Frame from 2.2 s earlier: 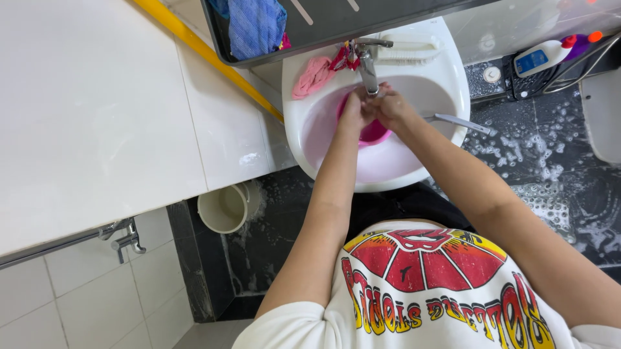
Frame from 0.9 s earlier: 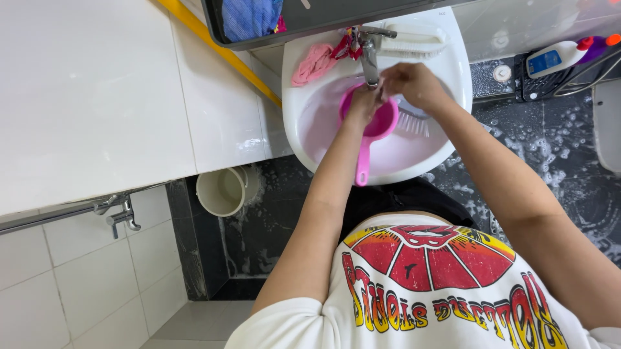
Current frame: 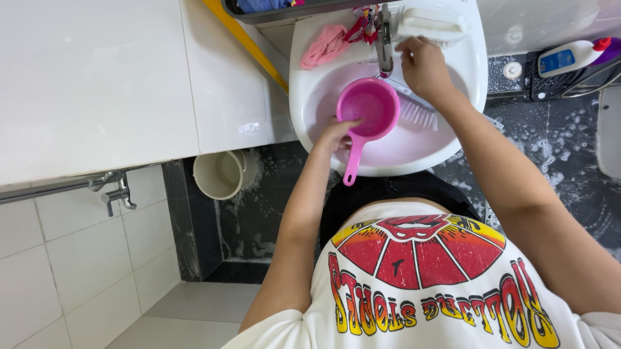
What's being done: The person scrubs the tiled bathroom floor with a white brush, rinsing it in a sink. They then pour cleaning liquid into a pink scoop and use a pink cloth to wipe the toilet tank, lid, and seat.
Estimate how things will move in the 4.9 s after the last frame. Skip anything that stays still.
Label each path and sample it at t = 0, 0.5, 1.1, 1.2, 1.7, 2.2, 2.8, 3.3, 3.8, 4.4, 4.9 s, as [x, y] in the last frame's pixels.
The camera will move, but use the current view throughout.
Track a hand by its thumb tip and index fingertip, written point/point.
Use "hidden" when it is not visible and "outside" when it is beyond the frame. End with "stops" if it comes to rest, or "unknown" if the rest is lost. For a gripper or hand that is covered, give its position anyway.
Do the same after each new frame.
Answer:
pink plastic scoop: [368, 110] [340, 100] [352, 97] [349, 97] [354, 117] [357, 117] [368, 110] stops
white scrub brush with long grey handle: [417, 107] [414, 103] [424, 105] [425, 103] [442, 105] [408, 127] [294, 200] [318, 179] [414, 182] [527, 117] [493, 78]
left hand: [362, 121]/[347, 117] [330, 129]/[318, 91] [338, 127]/[331, 94] [339, 125]/[326, 96] [346, 135]/[326, 129] [364, 147]/[330, 138] [296, 190]/[289, 180] [311, 177]/[309, 172] [390, 193]/[390, 189] [497, 142]/[494, 141] [455, 98]/[453, 95]
right hand: [408, 57]/[400, 52] [416, 113]/[410, 88] [436, 114]/[418, 94] [441, 112]/[423, 92] [455, 112]/[455, 109] [422, 128]/[408, 128] [305, 222]/[303, 206] [336, 201]/[335, 202] [416, 195]/[418, 195] [510, 157]/[522, 145] [508, 114]/[516, 107]

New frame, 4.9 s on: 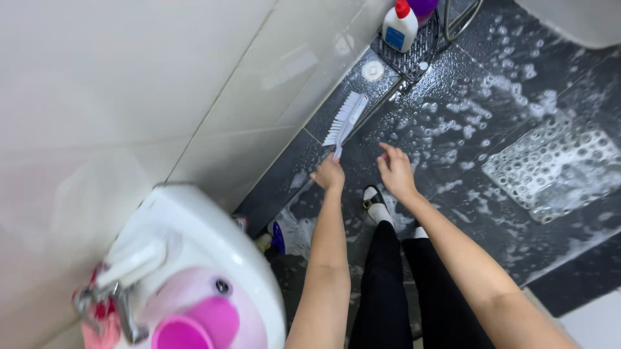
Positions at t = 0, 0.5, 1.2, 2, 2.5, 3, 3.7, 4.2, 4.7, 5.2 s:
white scrub brush with long grey handle: [344, 123] [349, 111] [408, 112] [409, 131] [374, 101] [347, 110] stops
purple bleach bottle: [423, 7] hidden hidden hidden hidden hidden outside outside outside outside
orange bottle cap: hidden hidden hidden hidden hidden hidden [584, 16] outside [607, 310] outside
left hand: [337, 159]/[335, 155] [336, 140]/[324, 130] [377, 125]/[366, 115] [400, 143]/[395, 130] [374, 116]/[367, 93] [441, 66]/[434, 39] [527, 48]/[500, 6] outside [560, 317]/[456, 278] outside
right hand: [380, 159]/[381, 143] [380, 138]/[380, 127] [397, 124]/[396, 114] [405, 139]/[412, 134] [378, 116]/[373, 112] [424, 29]/[424, 26] [562, 29]/[581, 2] outside outside/[564, 315] outside

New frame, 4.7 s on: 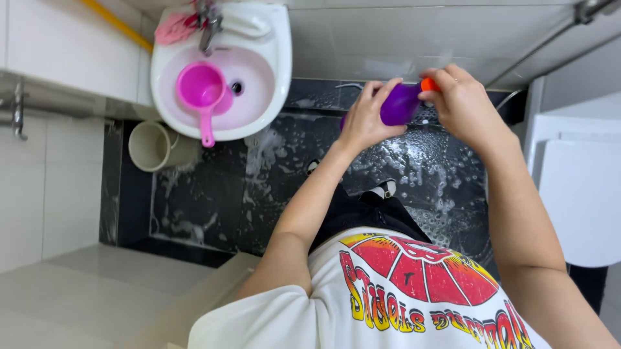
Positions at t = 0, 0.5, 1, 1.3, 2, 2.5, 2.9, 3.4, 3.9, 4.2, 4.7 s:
pink plastic scoop: [202, 87] [202, 87] [202, 87] [202, 87] [215, 79] [223, 78] [224, 78] [220, 76] [215, 74] stops
purple bleach bottle: [393, 105] [277, 123] [184, 126] [212, 97] [220, 69] [220, 71] [223, 73] [222, 72] [156, 79] [151, 85] [153, 84]
orange bottle cap: [428, 85] [283, 87] [253, 69] [240, 61] [222, 50] [223, 54] [227, 57] [195, 60] [158, 63] [87, 31] [96, 41]
left hand: [402, 132]/[401, 81] [308, 142]/[286, 98] [219, 132]/[202, 99] [235, 115]/[214, 101] [202, 115]/[192, 92] [194, 103]/[191, 79] [195, 103]/[188, 77] [191, 77]/[195, 77] [172, 47]/[182, 44] [178, 61]/[186, 55] [188, 70]/[197, 61]
right hand: [421, 96]/[423, 75] [310, 85]/[293, 71] [217, 160]/[225, 103] [244, 120]/[245, 78] [257, 87]/[239, 49] [256, 91]/[246, 59] [259, 93]/[250, 64] [251, 99]/[255, 63] [184, 82]/[196, 57] [141, 42]/[128, 29] [156, 57]/[143, 46]

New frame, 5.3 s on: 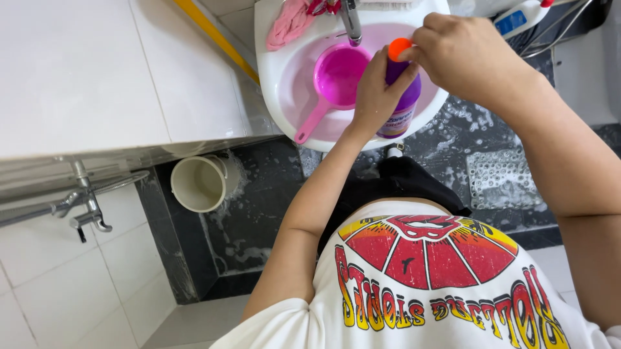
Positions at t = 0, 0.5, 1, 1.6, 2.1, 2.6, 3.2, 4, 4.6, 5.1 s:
purple bleach bottle: [402, 99] [453, 104] [579, 74] [602, 2] outside [564, 5] stops
orange bottle cap: [400, 49] [480, 60] outside [608, 9] outside outside stops
white cleaner bottle with red cap: [519, 18] [519, 18] [519, 18] [519, 18] [519, 18] [519, 18] [519, 18] [472, 100] [476, 87] [519, 47]
left hand: [417, 66]/[405, 55] [488, 84]/[478, 61] [595, 88]/[607, 46] [592, 34]/[581, 13] [562, 40]/[551, 22] [546, 60]/[534, 44] [477, 93]/[462, 84] [462, 102]/[463, 87] [472, 101]/[467, 83] [519, 46]/[517, 57]
right hand: [414, 58]/[416, 44] [493, 69]/[500, 45] outside [616, 2]/outside [585, 6]/outside [581, 53]/[582, 47] [483, 99]/[490, 96] [454, 113]/[477, 109] [463, 108]/[491, 96] [533, 58]/[537, 50]

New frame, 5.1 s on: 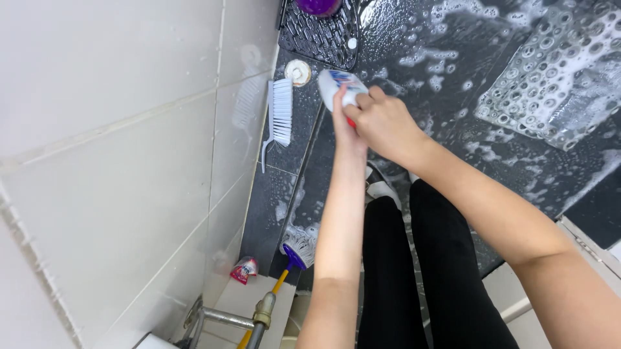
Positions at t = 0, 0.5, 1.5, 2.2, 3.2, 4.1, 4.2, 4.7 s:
white cleaner bottle with red cap: [341, 90] [301, 42] [299, 31] stops
left hand: [339, 87]/[357, 83] [300, 46]/[323, 41] [336, 154]/[359, 134] outside outside outside outside outside
right hand: [362, 123]/[354, 111] [314, 58]/[298, 28] [430, 220]/[457, 172] outside outside [254, 348]/[257, 341] outside outside

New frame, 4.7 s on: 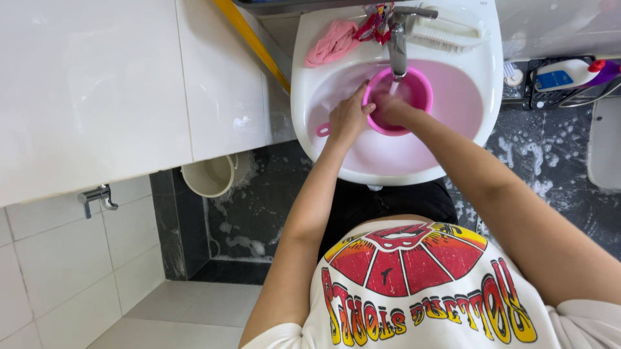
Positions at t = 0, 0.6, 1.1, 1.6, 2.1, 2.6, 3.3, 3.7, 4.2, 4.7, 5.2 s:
pink plastic scoop: [398, 101] [397, 103] [398, 105] [400, 106] [402, 110] [402, 110] [402, 110] [402, 110] [404, 95] [457, 128] [426, 144]
left hand: [375, 106]/[366, 79] [373, 106]/[365, 78] [374, 108]/[367, 80] [375, 109]/[369, 81] [391, 104]/[395, 97] [377, 76]/[388, 74] [370, 83]/[371, 74] [400, 86]/[400, 89] [377, 119]/[361, 127] [388, 148]/[376, 154] [382, 164]/[374, 175]
right hand: [375, 108]/[376, 106] [383, 115]/[381, 110] [378, 105]/[377, 100] [389, 113]/[393, 110] [405, 86]/[398, 86] [380, 79]/[378, 79] [391, 107]/[389, 105] [422, 20]/[420, 10] [416, 39]/[417, 35] [461, 117]/[457, 108] [416, 107]/[412, 91]

